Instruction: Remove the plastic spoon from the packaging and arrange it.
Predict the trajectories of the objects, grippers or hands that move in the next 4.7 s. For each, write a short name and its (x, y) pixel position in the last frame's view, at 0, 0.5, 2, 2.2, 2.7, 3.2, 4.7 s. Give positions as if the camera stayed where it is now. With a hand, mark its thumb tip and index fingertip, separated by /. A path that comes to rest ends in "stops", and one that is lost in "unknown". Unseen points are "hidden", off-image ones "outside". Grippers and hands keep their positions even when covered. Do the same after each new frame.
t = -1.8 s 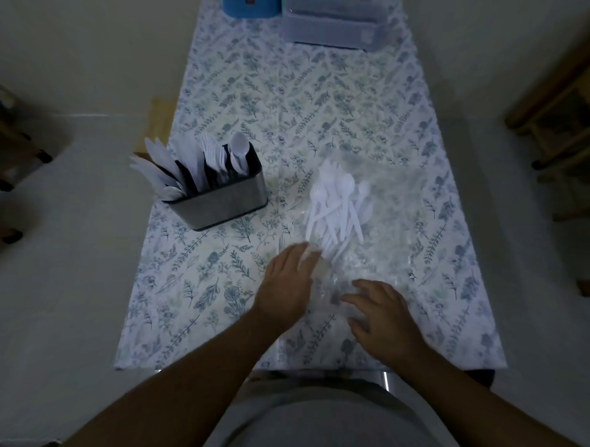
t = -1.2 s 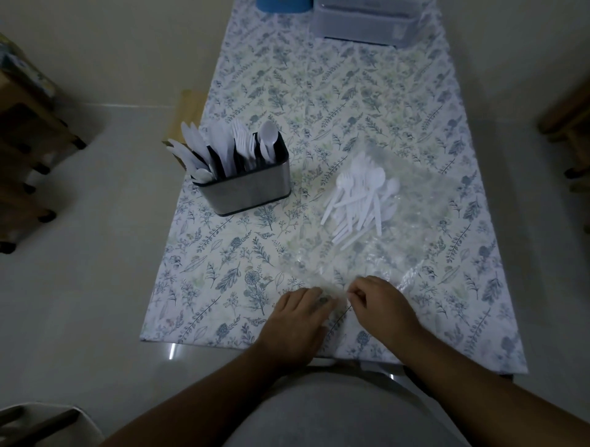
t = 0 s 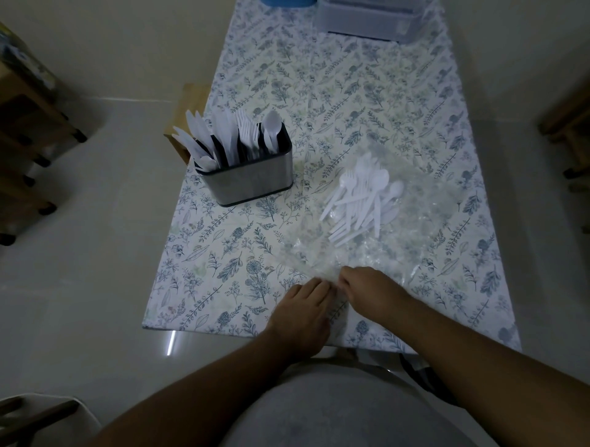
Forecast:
clear plastic bag: (373, 224) (372, 223) (372, 223) (372, 224) (363, 232) (314, 262) (330, 231)
bunch of mixed white plastic cutlery: (362, 199) (362, 199) (362, 199) (362, 199) (359, 203) (326, 228) (310, 218)
left hand: (324, 324)/(330, 295) (327, 327)/(334, 292) (315, 325)/(328, 289) (329, 330)/(338, 292) (315, 290)/(317, 292) (239, 274)/(236, 268) (298, 262)/(277, 234)
right hand: (341, 281)/(343, 285) (339, 276)/(341, 278) (355, 265)/(357, 261) (349, 269)/(350, 265) (343, 263)/(341, 257) (347, 235)/(345, 228) (361, 194)/(348, 173)

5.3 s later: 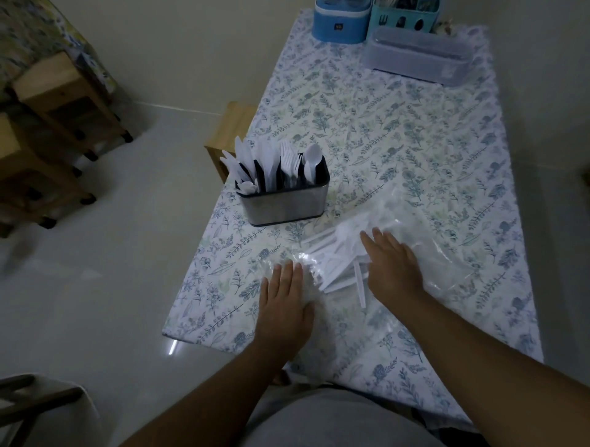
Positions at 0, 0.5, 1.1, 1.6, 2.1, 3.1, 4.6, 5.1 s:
clear plastic bag: (364, 272) (364, 279) (386, 274) (372, 285) (376, 280) (385, 273) (386, 275) (395, 266)
bunch of mixed white plastic cutlery: (341, 258) (336, 262) (337, 275) (329, 278) (330, 273) (348, 262) (306, 281) (284, 291)
left hand: (311, 298)/(293, 264) (299, 295)/(285, 263) (312, 297)/(295, 262) (296, 293)/(282, 289) (308, 304)/(293, 278) (325, 285)/(322, 285) (290, 316)/(278, 304) (271, 328)/(259, 316)
right hand: (376, 264)/(365, 231) (376, 245)/(369, 237) (380, 253)/(363, 242) (359, 280)/(359, 264) (324, 295)/(329, 302) (337, 280)/(339, 287) (331, 272)/(341, 244) (322, 274)/(330, 248)

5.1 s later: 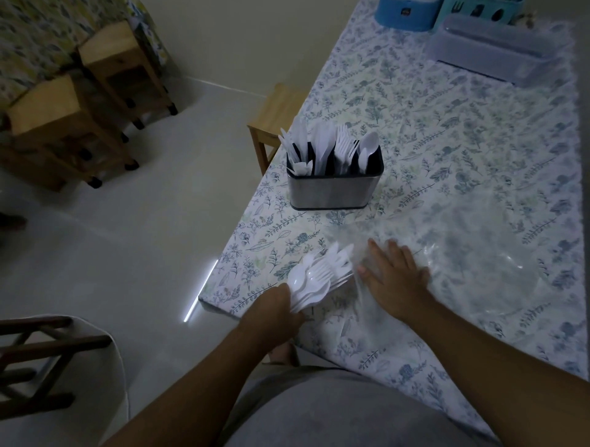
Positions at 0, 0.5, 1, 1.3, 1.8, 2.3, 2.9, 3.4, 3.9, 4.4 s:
clear plastic bag: (438, 269) (453, 265) (461, 275) (454, 275) (446, 268) (449, 268) (444, 271) (444, 271) (446, 268) (452, 271)
bunch of mixed white plastic cutlery: (318, 277) (306, 273) (313, 243) (306, 221) (379, 244) (382, 256) (382, 256) (382, 256) (383, 258) (383, 279)
left hand: (303, 310)/(292, 297) (288, 309)/(281, 302) (302, 284)/(292, 280) (293, 261)/(285, 257) (363, 270)/(349, 254) (348, 296)/(333, 269) (315, 305)/(310, 294) (326, 314)/(322, 296) (339, 277)/(332, 270) (354, 269)/(346, 265)
right hand: (360, 265)/(370, 241) (374, 270)/(384, 239) (372, 279)/(382, 247) (372, 283)/(380, 252) (374, 310)/(385, 285) (381, 303)/(379, 294) (372, 300)/(372, 270) (372, 300)/(372, 269) (374, 314)/(366, 278) (387, 315)/(410, 275)

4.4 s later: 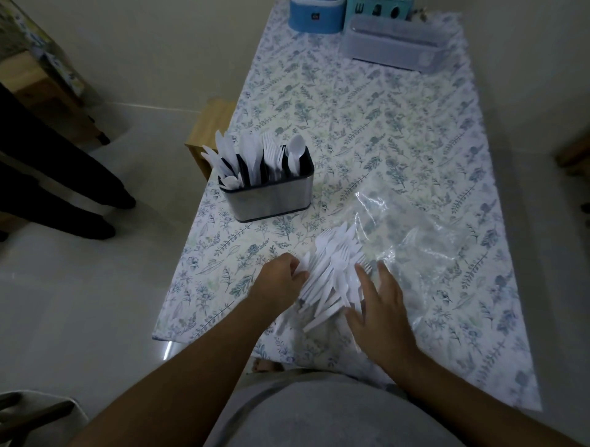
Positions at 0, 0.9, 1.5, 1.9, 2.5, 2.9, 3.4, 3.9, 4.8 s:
clear plastic bag: (392, 253) (365, 249) stops
bunch of mixed white plastic cutlery: (332, 275) (324, 266) (325, 276) (323, 279) (338, 307) stops
bunch of white plastic knives: hidden hidden (336, 254) (359, 253) (362, 255) (366, 256) (348, 249) (358, 247) (382, 258)
left hand: (306, 271)/(298, 268) (329, 251)/(322, 249) (303, 274)/(301, 268) (294, 267)/(293, 270) (335, 285)/(312, 268) (331, 281)/(310, 270) (346, 280)/(328, 279) (307, 264)/(316, 261) (334, 268)/(336, 260)
right hand: (345, 308)/(358, 264) (325, 280)/(325, 258) (322, 270)/(336, 277) (348, 271)/(358, 275) (353, 264)/(361, 280) (354, 264)/(357, 277) (333, 256)/(326, 264) (339, 245)/(340, 243) (359, 259)/(362, 268)

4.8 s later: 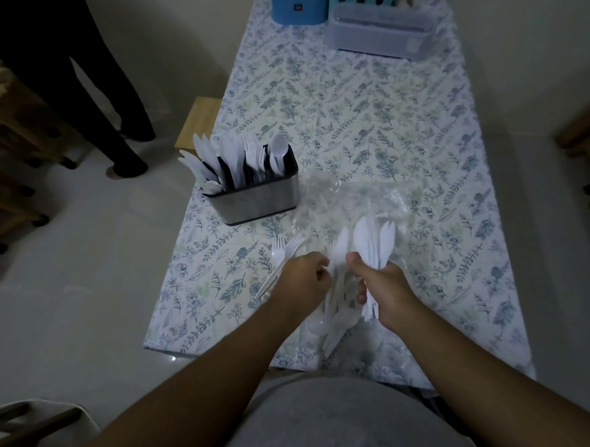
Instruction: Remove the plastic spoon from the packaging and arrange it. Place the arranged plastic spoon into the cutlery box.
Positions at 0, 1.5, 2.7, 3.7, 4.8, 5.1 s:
bunch of white plastic knives: (372, 256) (302, 235) (265, 202) (220, 147) (231, 165) (231, 165)
left hand: (323, 268)/(325, 260) (307, 251)/(314, 249) (260, 218)/(262, 194) (215, 160)/(217, 152) (281, 276)/(271, 271) (280, 278)/(269, 277)
right hand: (349, 257)/(352, 266) (320, 220)/(310, 237) (270, 206)/(259, 214) (223, 157)/(218, 150) (316, 272)/(308, 269) (316, 274)/(306, 272)

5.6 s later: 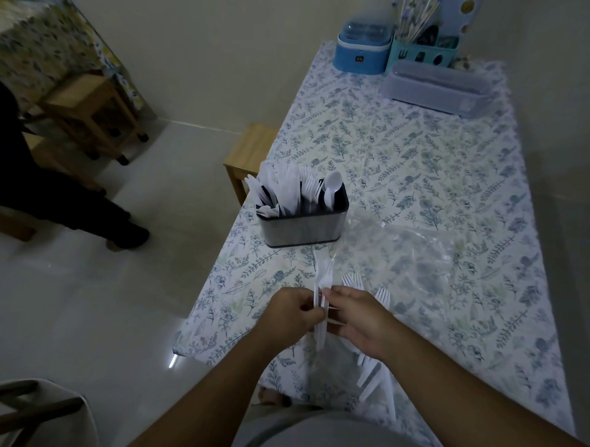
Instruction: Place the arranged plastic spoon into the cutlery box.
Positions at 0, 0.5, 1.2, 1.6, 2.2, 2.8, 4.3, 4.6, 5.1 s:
bunch of white plastic forks: (323, 290) (344, 276) (400, 308) (409, 297) (416, 305) (431, 322) (361, 270) (356, 254) (317, 163)
left hand: (322, 310)/(326, 314) (339, 292)/(339, 275) (363, 292)/(353, 300) (384, 274)/(381, 275) (384, 293)/(381, 291) (377, 291)/(377, 287) (358, 269)/(364, 259) (348, 257)/(354, 243) (310, 171)/(313, 156)
right hand: (324, 291)/(312, 296) (342, 281)/(337, 275) (394, 307)/(391, 293) (399, 300)/(405, 287) (404, 308)/(408, 295) (419, 322)/(425, 313) (365, 278)/(352, 273) (353, 265)/(345, 256) (317, 173)/(313, 168)

